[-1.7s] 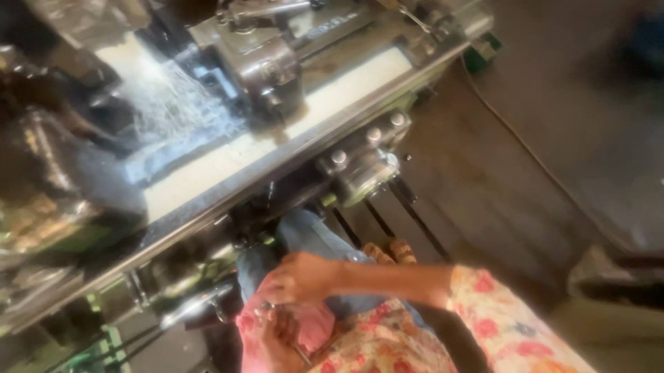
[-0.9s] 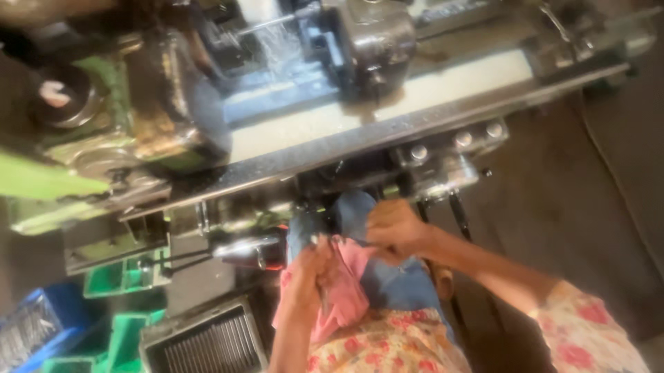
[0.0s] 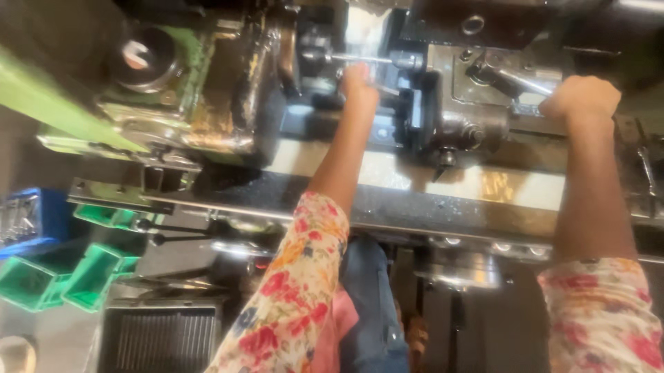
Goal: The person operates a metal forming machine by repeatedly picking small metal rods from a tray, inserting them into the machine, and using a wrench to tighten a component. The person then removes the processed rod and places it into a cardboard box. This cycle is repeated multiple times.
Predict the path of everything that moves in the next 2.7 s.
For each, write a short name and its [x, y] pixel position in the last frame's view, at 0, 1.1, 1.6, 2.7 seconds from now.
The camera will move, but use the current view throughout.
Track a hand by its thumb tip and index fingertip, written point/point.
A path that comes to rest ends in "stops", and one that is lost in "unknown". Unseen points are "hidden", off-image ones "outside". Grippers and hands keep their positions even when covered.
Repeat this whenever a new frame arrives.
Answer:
slim steel rod: [382, 89] [366, 69] [371, 62] [367, 56]
slim steel rod: [363, 58] [364, 74] [370, 68] [358, 61]
round metal clamp collar: [345, 78] [342, 58] [345, 53] [340, 50]
round metal clamp collar: [329, 56] [331, 76] [334, 75] [320, 70]
left hand: [362, 45]/[363, 44] [344, 49]/[346, 47] [344, 45]/[344, 45] [355, 44]/[339, 36]
right hand: [543, 107]/[563, 100] [544, 103]/[565, 102] [547, 97]/[571, 94] [542, 93]/[561, 89]

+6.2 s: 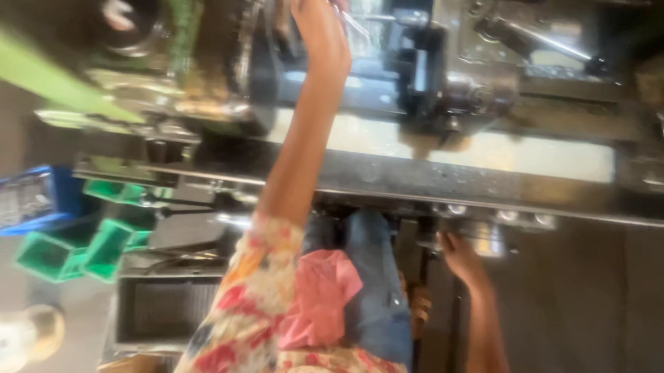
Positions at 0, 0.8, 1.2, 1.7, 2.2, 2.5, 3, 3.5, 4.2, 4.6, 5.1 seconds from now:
slim steel rod: [351, 21] [166, 320] [194, 316] [234, 311] [275, 297] [268, 292] [284, 299] [254, 310] hidden hidden [305, 347]
round metal clamp collar: hidden [158, 326] [186, 322] [225, 317] [287, 300] [300, 307] [285, 297] [291, 324] [275, 325] [274, 308] [305, 299]
small metal wrench: hidden hidden hidden hidden [323, 286] [336, 305] [322, 290] [337, 310] [312, 324] [321, 315] [327, 288]
left hand: outside [169, 308]/[174, 310] [180, 304]/[184, 304] [241, 302]/[247, 298] [308, 289]/[301, 298] [314, 293]/[299, 297] [304, 283]/[297, 300] [311, 314]/[292, 315] [290, 311]/[279, 318] [291, 289]/[295, 296] [290, 275]/[296, 308]
right hand: [437, 230]/[447, 228] [162, 313]/[132, 303] outside [288, 301]/[281, 294] [336, 279]/[325, 287] [331, 282]/[324, 294] [330, 277]/[319, 285] [327, 291]/[331, 315] [313, 306]/[315, 329] [305, 298]/[311, 307] [317, 288]/[327, 281]

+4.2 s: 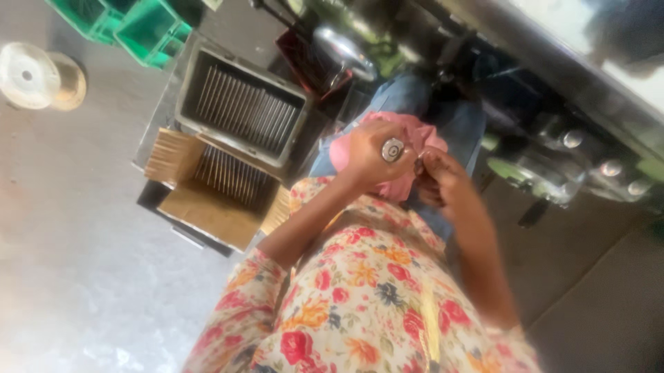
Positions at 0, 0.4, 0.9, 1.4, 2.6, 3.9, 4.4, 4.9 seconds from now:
slim steel rod: hidden hidden [396, 183] [280, 104] hidden hidden hidden hidden
round metal clamp collar: [392, 150] [398, 134] [414, 144] [560, 185] [493, 166] [449, 166] [456, 127] [432, 137]
small metal wrench: [419, 166] [453, 157] [443, 143] hidden [514, 177] [464, 180] [478, 152] hidden
left hand: [415, 143]/[399, 146] [426, 124]/[426, 132] [415, 113]/[403, 147] [282, 109]/[280, 98] [269, 189]/[272, 175] [242, 176]/[240, 175] [385, 98]/[392, 93] [417, 140]/[431, 135]
right hand: [428, 151]/[419, 171] [448, 135]/[442, 147] [433, 139]/[444, 137] [521, 165]/[529, 166] [502, 175]/[511, 174] [458, 174]/[466, 173] [467, 143]/[474, 142] [440, 157]/[443, 146]

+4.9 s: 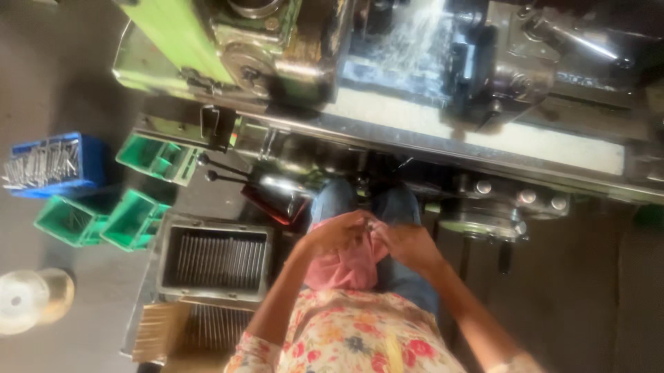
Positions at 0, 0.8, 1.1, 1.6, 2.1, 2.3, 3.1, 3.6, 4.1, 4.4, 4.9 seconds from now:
slim steel rod: hidden hidden [424, 12] [424, 12] [424, 12] [424, 12] [424, 12] [418, 48] [423, 37] [418, 26] [417, 25]
slim steel rod: hidden hidden [350, 239] [356, 246] [367, 224] [372, 195] [434, 39] [427, 60] [420, 31] [421, 21] [425, 20]
round metal clamp collar: hidden hidden [394, 8] [394, 8] [394, 8] [394, 8] [394, 8] [395, 34] hidden hidden hidden
round metal clamp collar: [368, 225] [367, 207] [352, 205] [362, 212] [367, 199] [374, 181] [406, 24] [403, 23] [401, 21] [397, 14] [398, 16]
small metal wrench: hidden hidden hidden [392, 224] [393, 208] [402, 193] hidden hidden hidden hidden hidden
chrome tailstock lever with black knob: [583, 41] [583, 41] [583, 41] [583, 41] [583, 41] [583, 41] [571, 48] [558, 58] [571, 54] [573, 53] [566, 59]
left hand: [362, 230]/[371, 223] [378, 216]/[370, 193] [368, 205]/[363, 203] [378, 216]/[375, 209] [385, 206]/[387, 214] [389, 185]/[391, 192] [422, 1]/[430, 9] [411, 16]/[416, 22] [404, 14]/[410, 15] [404, 10]/[406, 8] [422, 17]/[406, 8]
right hand: [378, 239]/[375, 229] [390, 214]/[386, 228] [402, 209]/[394, 215] [393, 228]/[397, 220] [394, 207]/[396, 209] [413, 197]/[409, 193] [578, 66]/[597, 66] [571, 87]/[586, 88] [588, 77]/[605, 78] [591, 75]/[605, 74] [580, 81]/[595, 82]

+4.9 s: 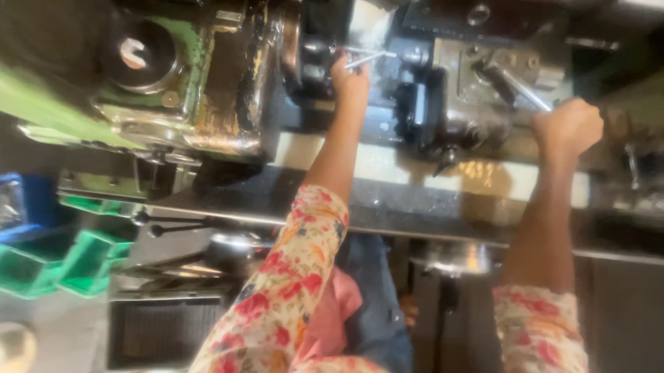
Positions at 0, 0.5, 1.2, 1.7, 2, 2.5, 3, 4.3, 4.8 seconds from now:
slim steel rod: [362, 61] [362, 61] [258, 49] [239, 282] [298, 273] [296, 311] [299, 331] [201, 330] [225, 324]
round metal clamp collar: hidden hidden [236, 63] [227, 298] [286, 273] [297, 307] [300, 327] [402, 298] [374, 301]
small metal wrench: hidden hidden hidden hidden hidden [336, 304] hidden [434, 304] [407, 300]
left hand: [368, 50]/[349, 39] [342, 42]/[345, 42] [266, 72]/[227, 59] [242, 284]/[244, 288] [304, 260]/[303, 266] [322, 293]/[315, 301] [322, 308]/[311, 314] [206, 332]/[200, 316] [232, 328]/[226, 320]
right hand: [544, 113]/[560, 114] [553, 111]/[563, 113] [417, 233]/[416, 233] [390, 241]/[391, 248] [349, 276]/[338, 276] [341, 285]/[333, 299] [333, 295]/[326, 290] [421, 301]/[431, 296] [395, 297]/[402, 297]

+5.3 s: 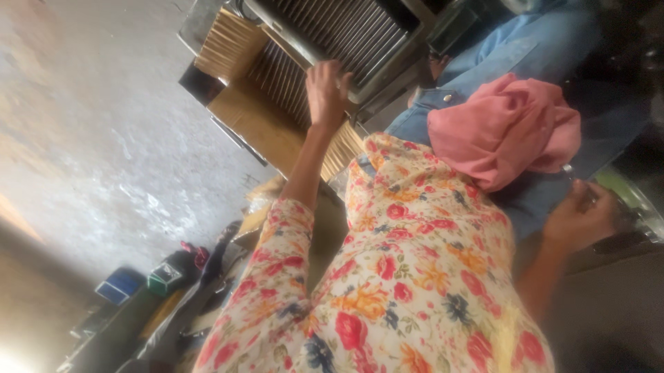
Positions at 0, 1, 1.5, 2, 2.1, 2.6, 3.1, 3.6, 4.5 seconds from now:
slim steel rod: hidden hidden hidden [341, 80] [392, 48] [497, 84] [523, 94] [523, 61] [517, 83]
round metal clamp collar: [569, 170] [570, 177] [553, 178] [517, 152] [512, 132] [541, 122] hidden hidden hidden
left hand: [352, 70]/[341, 59] [320, 104]/[325, 91] [351, 102]/[329, 86] [340, 71]/[341, 64] [390, 58]/[396, 50] [496, 92]/[499, 96] [539, 100]/[553, 87] [545, 67]/[548, 53] [539, 131]/[529, 127]
right hand: [577, 185]/[583, 188] [577, 198]/[585, 198] [561, 190]/[568, 195] [528, 159]/[534, 163] [524, 143]/[531, 144] [531, 120]/[537, 117] [542, 102]/[522, 99] [551, 96]/[536, 100] [534, 112]/[541, 92]

